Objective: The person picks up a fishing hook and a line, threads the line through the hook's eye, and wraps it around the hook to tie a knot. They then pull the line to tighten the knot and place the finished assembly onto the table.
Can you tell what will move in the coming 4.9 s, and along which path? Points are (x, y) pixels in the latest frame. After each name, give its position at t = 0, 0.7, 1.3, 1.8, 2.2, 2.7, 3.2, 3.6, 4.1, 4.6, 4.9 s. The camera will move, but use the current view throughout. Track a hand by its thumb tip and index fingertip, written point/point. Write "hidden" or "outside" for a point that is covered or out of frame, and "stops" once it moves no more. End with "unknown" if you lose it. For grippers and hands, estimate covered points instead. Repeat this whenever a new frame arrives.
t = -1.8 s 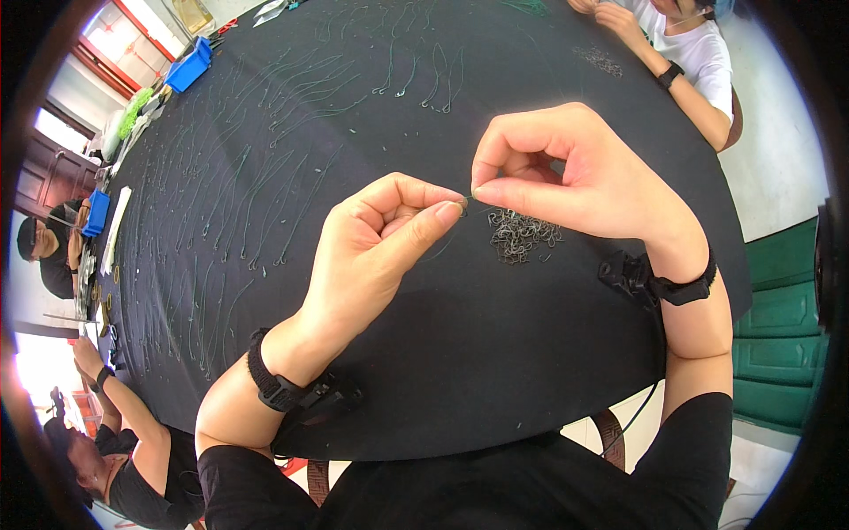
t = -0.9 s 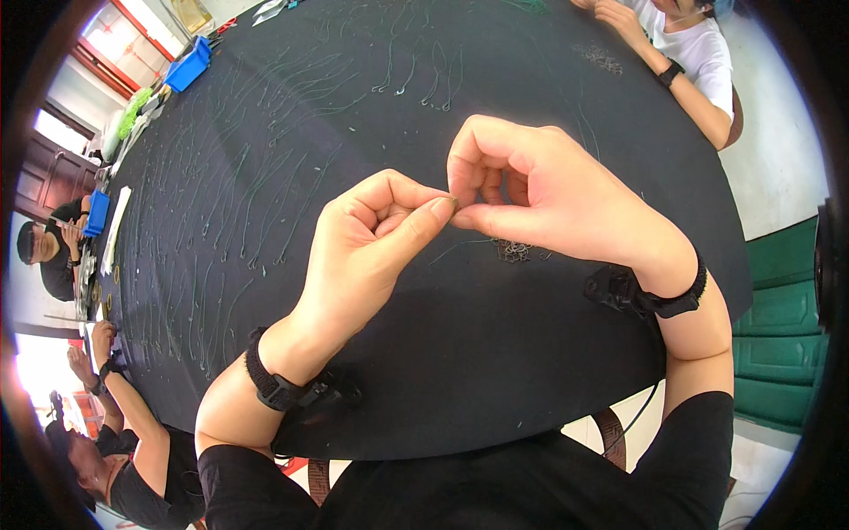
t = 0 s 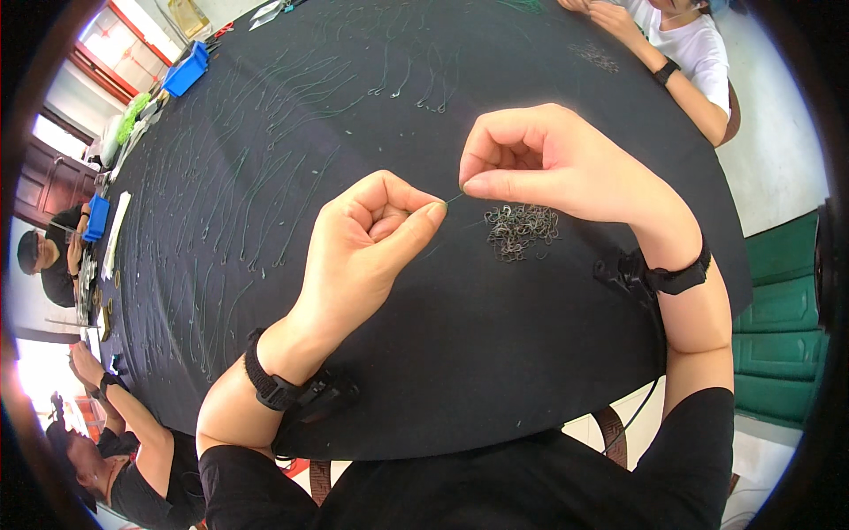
small metal fishing hook: (431, 188) (402, 170) (425, 189) (415, 181) (405, 172) (435, 194) (407, 170) (419, 183) (413, 173) (420, 182) (433, 194)
thin green fishing line: (454, 199) (409, 185) (429, 190) (418, 189) (407, 192) (431, 184) (408, 189) (422, 184) (409, 193) (423, 181) (429, 181)
left hand: (438, 208)/(431, 214) (391, 170)/(391, 172) (416, 195)/(407, 200) (401, 187)/(398, 190) (394, 177)/(392, 182) (415, 202)/(408, 201) (395, 179)/(392, 183) (410, 200)/(404, 195) (396, 184)/(393, 183) (404, 196)/(401, 194) (417, 204)/(407, 198)
right hand: (471, 189)/(473, 182) (423, 202)/(430, 203) (447, 182)/(450, 175) (419, 194)/(423, 202) (424, 209)/(435, 206) (438, 174)/(445, 168) (422, 213)/(430, 211) (438, 184)/(442, 176) (419, 204)/(424, 209) (443, 181)/(444, 175) (436, 165)/(439, 168)

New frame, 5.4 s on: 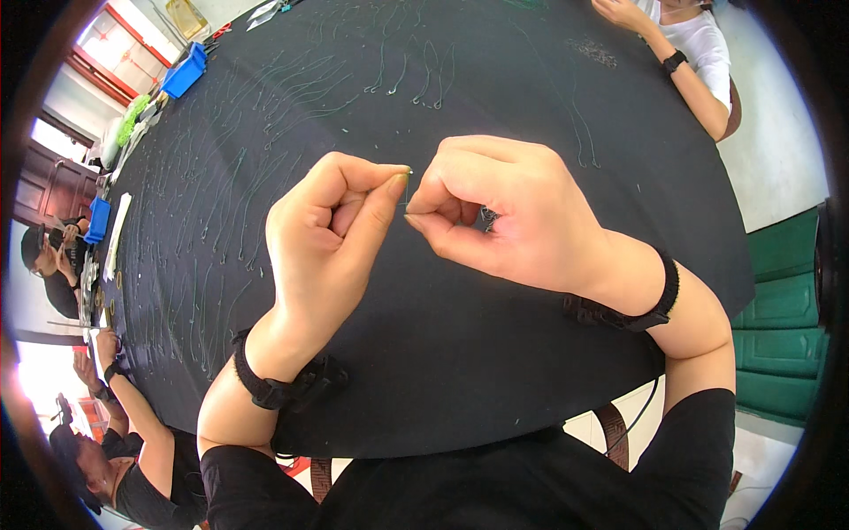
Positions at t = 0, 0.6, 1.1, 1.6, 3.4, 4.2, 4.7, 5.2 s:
small metal fishing hook: (409, 171) (422, 182) (410, 175) (428, 185) (350, 136) (421, 186) (433, 212) (372, 267)
thin green fishing line: (407, 196) (424, 183) (409, 197) (427, 181) (364, 154) (424, 183) (446, 213) (451, 234)
left hand: (394, 184)/(391, 181) (406, 194)/(397, 193) (396, 185)/(394, 188) (410, 197)/(401, 195) (331, 136)/(341, 142) (406, 192)/(402, 188) (415, 221)/(408, 223) (364, 277)/(353, 278)
right hand: (427, 211)/(435, 211) (422, 177)/(427, 184) (425, 213)/(438, 210) (428, 168)/(437, 176) (424, 257)/(425, 253) (440, 195)/(442, 184) (484, 220)/(498, 219) (576, 194)/(585, 189)

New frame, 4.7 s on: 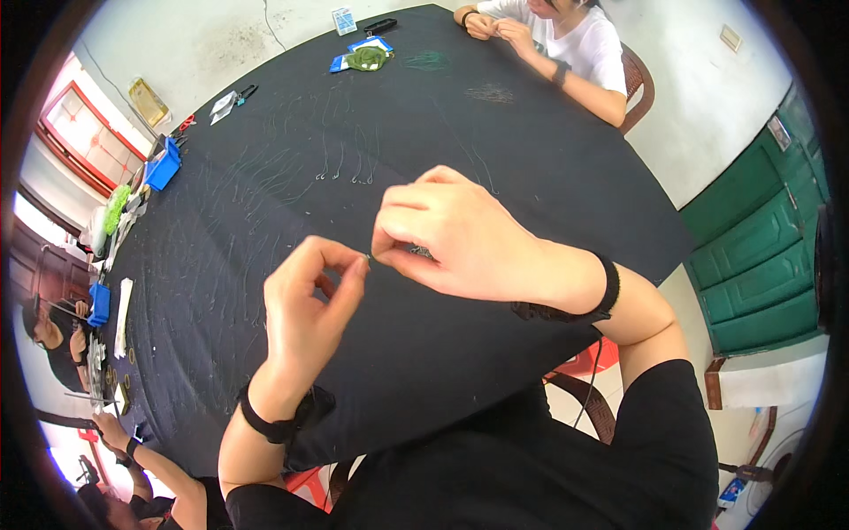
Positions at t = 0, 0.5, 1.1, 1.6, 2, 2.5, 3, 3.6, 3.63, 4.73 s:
small metal fishing hook: (367, 258) (341, 300) (334, 293) (359, 286) (366, 277) (363, 284) (363, 284) (368, 290) (367, 288) (435, 209)
thin green fishing line: (373, 257) (383, 270) (408, 255) (365, 279) (369, 275) (367, 282) (366, 283) (372, 286) (374, 284) (455, 172)
left hand: (359, 266)/(354, 267) (337, 308)/(330, 310) (330, 297)/(329, 297) (351, 292)/(347, 286) (360, 288)/(357, 281) (356, 291)/(354, 284) (354, 294)/(354, 286) (358, 296)/(355, 290) (358, 296)/(355, 290) (429, 207)/(431, 211)
right hand: (395, 256)/(399, 253) (459, 225)/(462, 220) (529, 181)/(532, 178) (376, 288)/(360, 271) (375, 274)/(380, 274) (374, 278)/(377, 278) (374, 279)/(377, 279) (386, 276)/(387, 272) (390, 273)/(391, 269) (458, 131)/(469, 134)

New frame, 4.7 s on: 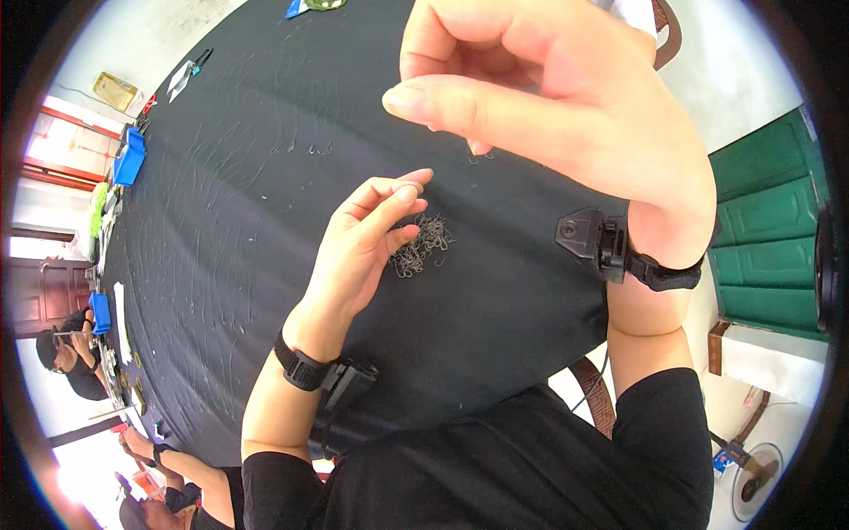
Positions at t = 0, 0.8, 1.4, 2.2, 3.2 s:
small metal fishing hook: (414, 188) (402, 221) (334, 255) (335, 254) hidden
thin green fishing line: (431, 154) (414, 173) (336, 252) (342, 247) (364, 232)
left hand: (405, 188)/(409, 191) (383, 222)/(379, 226) (320, 259)/(320, 261) (321, 254)/(333, 251) (370, 261)/(370, 263)
right hand: (411, 117)/(441, 111) (423, 72)/(449, 74) (348, 251)/(329, 236) (356, 240)/(350, 236) (450, 410)/(428, 450)

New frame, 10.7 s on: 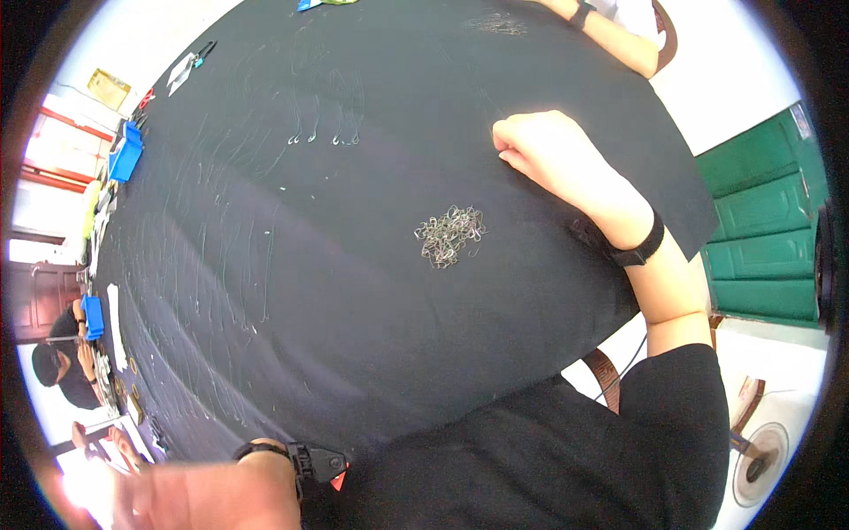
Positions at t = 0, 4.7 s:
thin green fishing line: (495, 136) (432, 256)
right hand: (507, 152)/(514, 144) (458, 247)/(456, 236)

